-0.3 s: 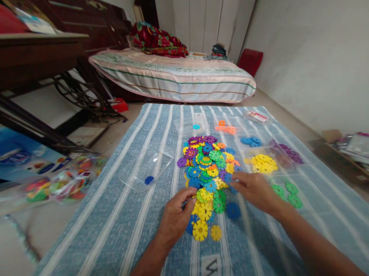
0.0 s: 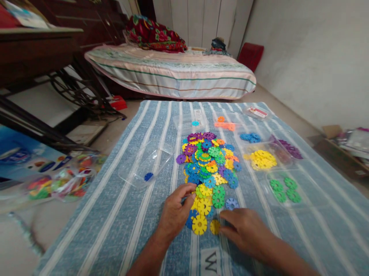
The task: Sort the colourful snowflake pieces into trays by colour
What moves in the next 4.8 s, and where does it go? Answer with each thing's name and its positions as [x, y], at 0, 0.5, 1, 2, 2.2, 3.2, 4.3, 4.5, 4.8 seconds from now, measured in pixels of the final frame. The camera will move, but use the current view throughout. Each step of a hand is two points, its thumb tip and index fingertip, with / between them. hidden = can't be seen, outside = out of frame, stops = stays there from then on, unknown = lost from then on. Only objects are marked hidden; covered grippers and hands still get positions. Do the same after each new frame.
small yellow snowflake piece: [215, 227] [221, 217] hidden hidden hidden hidden hidden hidden hidden
large yellow snowflake piece: [199, 224] [199, 224] [199, 224] [256, 168] hidden hidden hidden hidden hidden
right hand: [223, 227]/[222, 225] [226, 212]/[229, 217] [217, 214]/[215, 210] [255, 175]/[254, 171] [212, 215]/[208, 211] [240, 183]/[239, 179] [263, 187]/[262, 185] [233, 207]/[233, 200] [233, 208]/[233, 206]

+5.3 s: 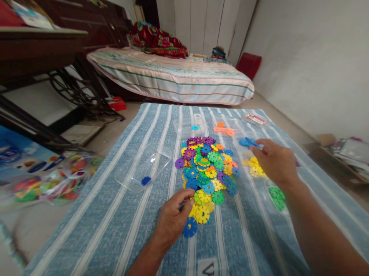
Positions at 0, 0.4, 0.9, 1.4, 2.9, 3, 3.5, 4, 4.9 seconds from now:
large yellow snowflake piece: [202, 214] [202, 214] [202, 214] [202, 214] [202, 216] [202, 217] [261, 170] hidden hidden
yellow snowflake piece: hidden hidden hidden hidden hidden [195, 212] [195, 212] [192, 213] [211, 209]
left hand: [191, 201]/[196, 196] [192, 201]/[196, 196] [191, 201]/[196, 196] [191, 201]/[196, 196] [192, 201]/[196, 197] [192, 201]/[196, 197] [192, 201]/[197, 197] [188, 199]/[190, 190] [190, 200]/[192, 193]
right hand: [250, 150]/[252, 147] [231, 192]/[235, 189] [242, 165]/[246, 169] [229, 184]/[230, 181] [206, 221]/[202, 211] [208, 222]/[204, 214] [255, 174]/[257, 175] [201, 219]/[193, 210] [218, 208]/[225, 217]

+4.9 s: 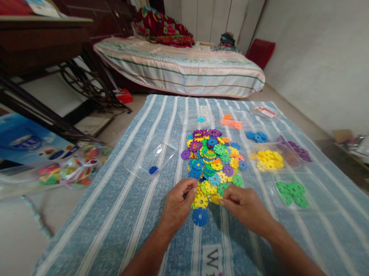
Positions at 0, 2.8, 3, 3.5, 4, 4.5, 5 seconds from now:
small turquoise snowflake piece: hidden [230, 203] hidden hidden hidden [204, 109] [204, 109]
left hand: [195, 189]/[198, 183] [219, 205]/[223, 206] [228, 204]/[229, 203] [221, 208]/[223, 205] [196, 114]/[199, 116] [212, 170]/[216, 167] [215, 182]/[217, 178]
right hand: [224, 198]/[230, 207] [245, 182]/[233, 175] [246, 154]/[241, 153] [241, 162]/[237, 161] stops

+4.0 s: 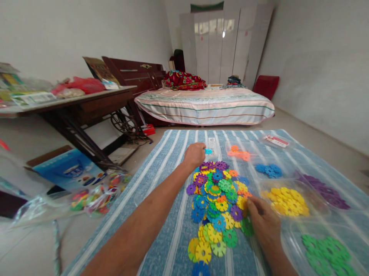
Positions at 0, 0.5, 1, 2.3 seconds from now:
large turquoise snowflake piece: [219, 223] [219, 223] [225, 220] [212, 154]
left hand: [203, 150]/[205, 152] [218, 211]/[223, 208] [222, 227]/[225, 221] [204, 214]/[204, 217]

